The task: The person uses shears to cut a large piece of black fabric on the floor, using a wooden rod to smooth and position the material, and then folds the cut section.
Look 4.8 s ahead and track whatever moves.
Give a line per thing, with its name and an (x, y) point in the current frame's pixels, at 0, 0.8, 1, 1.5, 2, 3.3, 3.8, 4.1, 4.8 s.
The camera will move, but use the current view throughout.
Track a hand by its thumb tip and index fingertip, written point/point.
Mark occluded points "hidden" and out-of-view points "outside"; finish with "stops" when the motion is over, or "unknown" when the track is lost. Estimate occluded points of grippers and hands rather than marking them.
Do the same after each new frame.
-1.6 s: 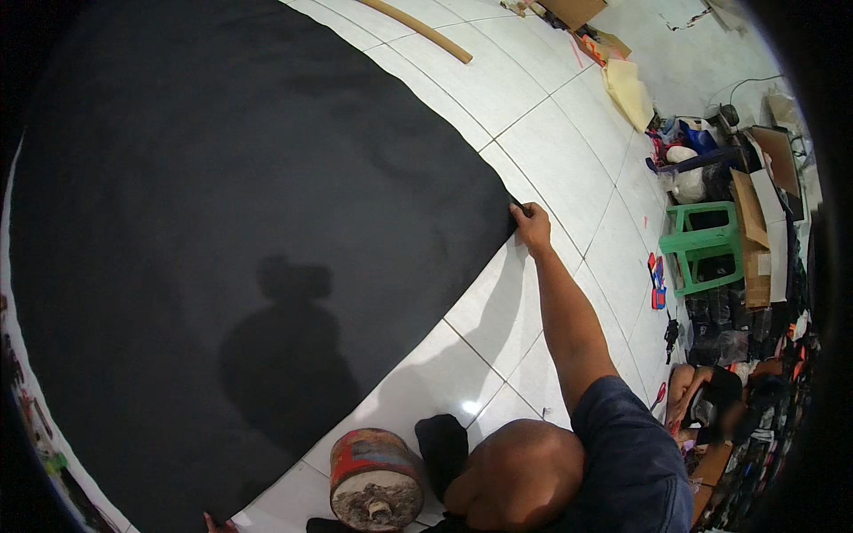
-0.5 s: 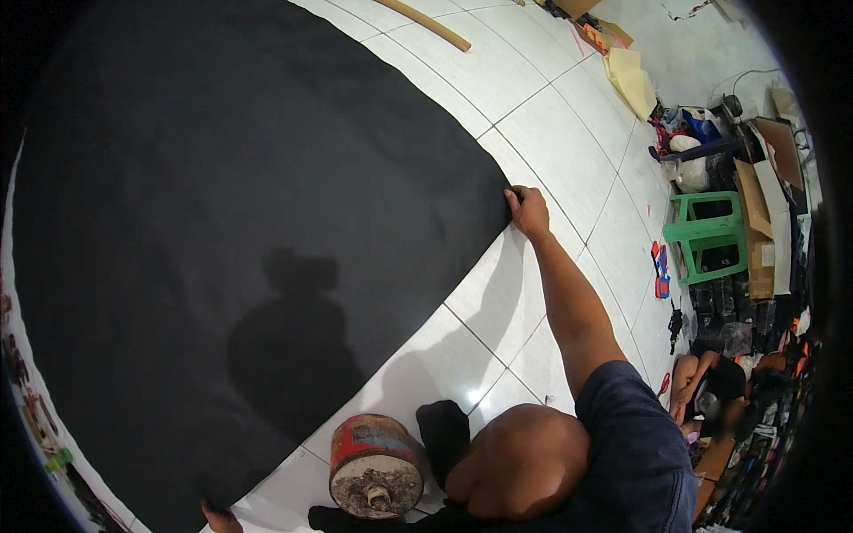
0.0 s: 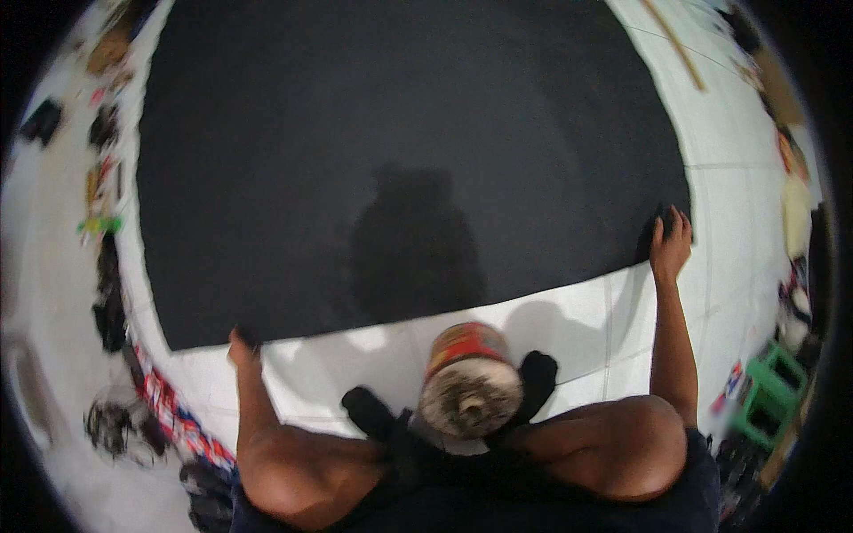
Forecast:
red tin can weight: (471, 381) (471, 381) (460, 385) (473, 368) (431, 270) hidden hidden hidden hidden
left hand: (234, 325)/(243, 320) (262, 324)/(231, 329) (325, 337)/(307, 315) (323, 330)/(307, 309) (316, 347)/(301, 322) unknown
right hand: (661, 224)/(674, 212) (526, 300)/(525, 275) (477, 422)/(472, 389) (475, 385)/(503, 370) (410, 289)/(437, 262) unknown

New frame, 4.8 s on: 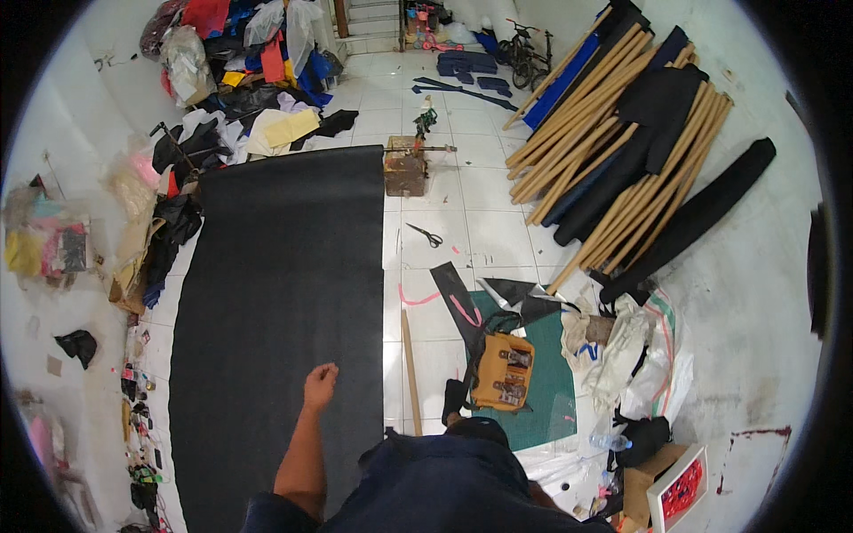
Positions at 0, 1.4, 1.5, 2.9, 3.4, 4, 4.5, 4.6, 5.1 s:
large black fabric: (283, 320) (283, 320) (283, 320) (320, 281) (322, 294) (323, 297) (327, 282) (299, 320) (299, 320)
left hand: (336, 369)/(336, 370) (405, 328)/(402, 332) (398, 341)/(393, 344) (376, 347)/(356, 348) (378, 344)/(360, 343) (378, 345)/(363, 345) (378, 345)/(363, 345) (378, 344)/(363, 343) (380, 378)/(380, 390)
right hand: (507, 484)/(509, 483) (407, 231)/(411, 231) (395, 227)/(399, 225) (367, 200)/(365, 202) (369, 229)/(376, 229) (373, 230)/(380, 227) (374, 232)/(380, 227) (370, 247)/(368, 244) (386, 273)/(373, 273)

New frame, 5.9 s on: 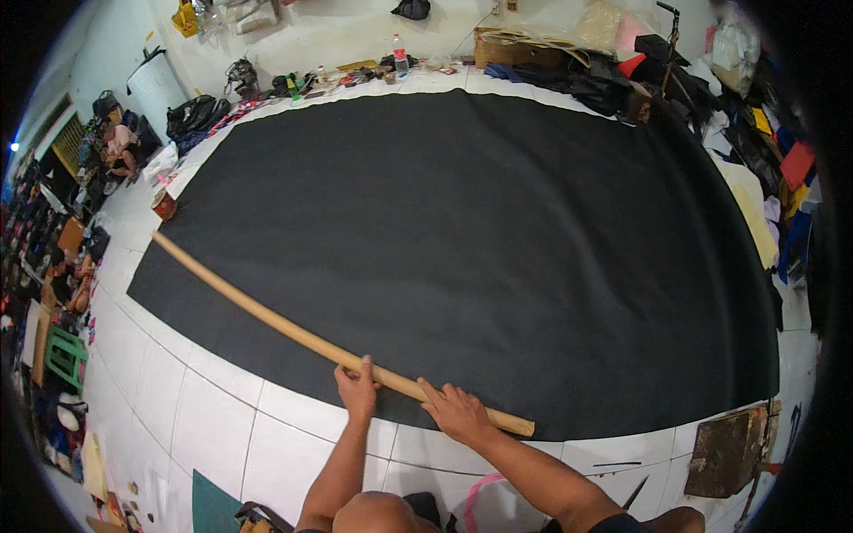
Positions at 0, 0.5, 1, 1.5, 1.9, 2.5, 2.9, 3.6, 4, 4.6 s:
long wooden rod: (327, 349) (424, 256) (590, 245) (514, 237) (335, 339) (316, 269) (267, 283) (271, 261) (340, 191) (603, 266)
left hand: (367, 360)/(347, 361) (364, 367)/(334, 354) (364, 378)/(334, 365) (370, 387)/(338, 375) (350, 390)/(333, 379) (306, 343)/(281, 342) (314, 350)/(287, 348) (315, 354)/(288, 351) (314, 354)/(287, 350) (301, 351)/(277, 349)
right hand: (431, 411)/(432, 383) (491, 330)/(498, 308) (608, 342)/(621, 331) (555, 347)/(568, 326) (452, 404)/(447, 375) (410, 335)/(409, 309) (323, 334)/(320, 309) (331, 288)/(325, 268) (382, 243)/(389, 224) (611, 376)/(629, 357)

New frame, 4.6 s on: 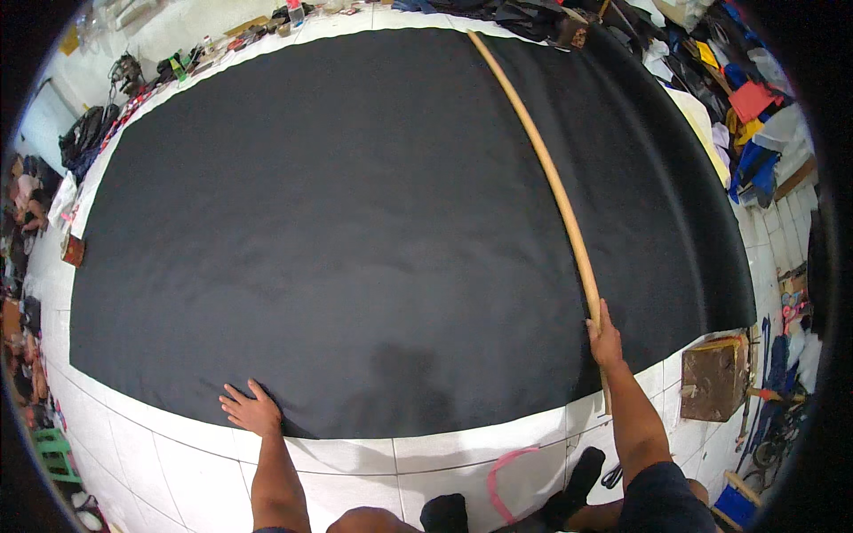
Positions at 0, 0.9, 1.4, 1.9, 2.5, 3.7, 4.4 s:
long wooden rod: (564, 207) (278, 440) (292, 457) (287, 477) stops
black-handled shears: hidden (651, 457) (651, 457) (628, 436) (614, 450) (547, 429) (540, 435)
left hand: (250, 382)/(225, 387) (310, 430)/(322, 432) (300, 441)/(265, 450) (487, 419)/(490, 380) (533, 411)/(541, 387) (552, 405)/(553, 393) (550, 404)/(550, 401)
right hand: (591, 322)/(605, 300) (399, 456)/(375, 438) (605, 340)/(599, 315) (611, 451)/(622, 445) (573, 481)/(582, 477) (555, 466)/(551, 469) (548, 458)/(551, 464)

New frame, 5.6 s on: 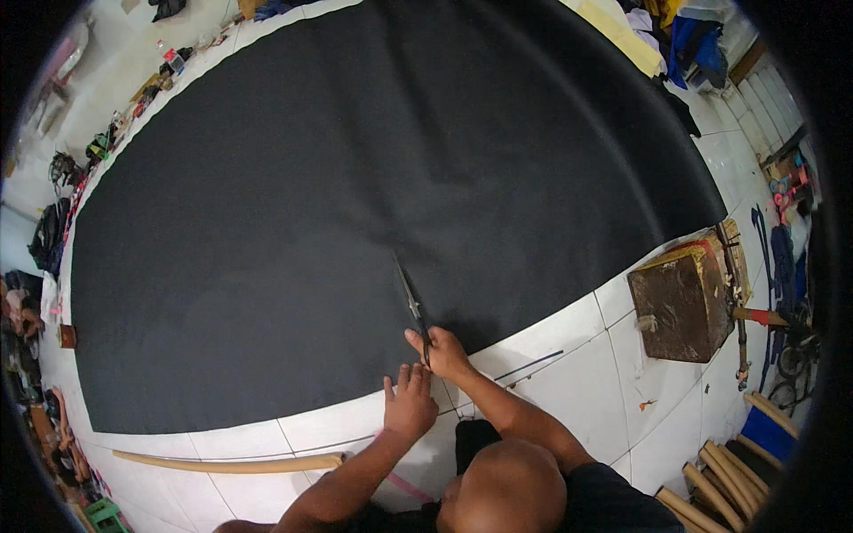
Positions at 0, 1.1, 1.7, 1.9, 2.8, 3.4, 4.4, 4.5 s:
black-handled shears: (414, 308) (370, 189) (356, 148) (354, 148) (346, 124) (328, 81) (328, 78) (324, 63)
left hand: (431, 403)/(424, 370) (436, 416)/(428, 381) (433, 393)/(417, 356) (375, 250)/(347, 220) (363, 216)/(339, 203) (369, 227)/(343, 213) (314, 98)/(296, 91) (315, 97)/(297, 91)
right hand: (409, 335)/(425, 350) (361, 206)/(380, 230) (343, 159)/(358, 178) (345, 160)/(359, 179) (339, 135)/(352, 149) (323, 90)/(333, 106) (320, 86)/(331, 98) (317, 73)/(328, 81)

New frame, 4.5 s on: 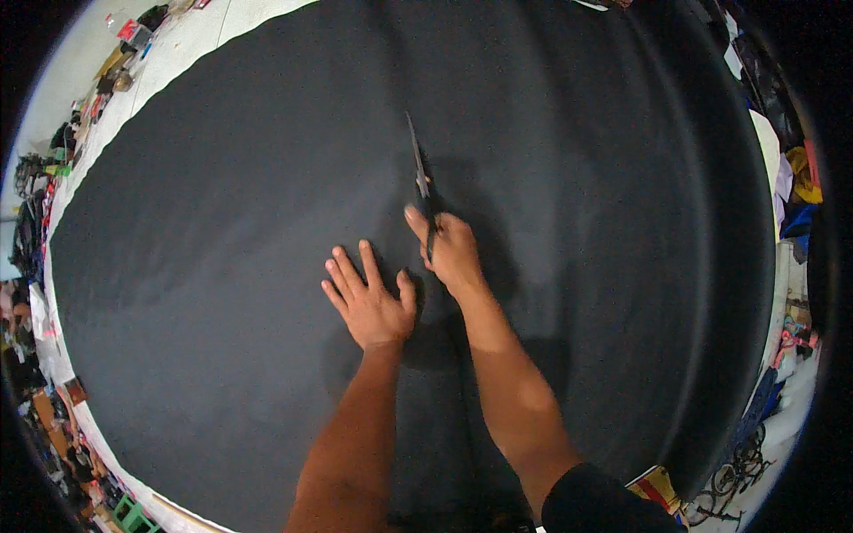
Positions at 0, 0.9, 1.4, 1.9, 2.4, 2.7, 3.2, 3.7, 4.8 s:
large black fabric: (393, 247) (393, 247) (393, 247) (393, 247) (393, 247) (393, 247) (393, 247) (393, 247) outside
black-handled shears: (422, 183) (394, 70) (374, 6) (558, 346) (536, 363) (558, 415) (543, 520) (538, 516) outside
left hand: (398, 274)/(361, 243) (407, 296)/(369, 266) (412, 299)/(374, 270) (402, 291)/(368, 261) (359, 260)/(345, 236) (370, 467)/(361, 446) outside outside outside
right hand: (408, 215)/(429, 242) (385, 91)/(404, 118) (368, 25)/(384, 46) (526, 363)/(547, 352) (534, 407)/(563, 395) (538, 432)/(563, 415) (526, 532)/(530, 528) (521, 519)/(521, 518) outside/(670, 530)

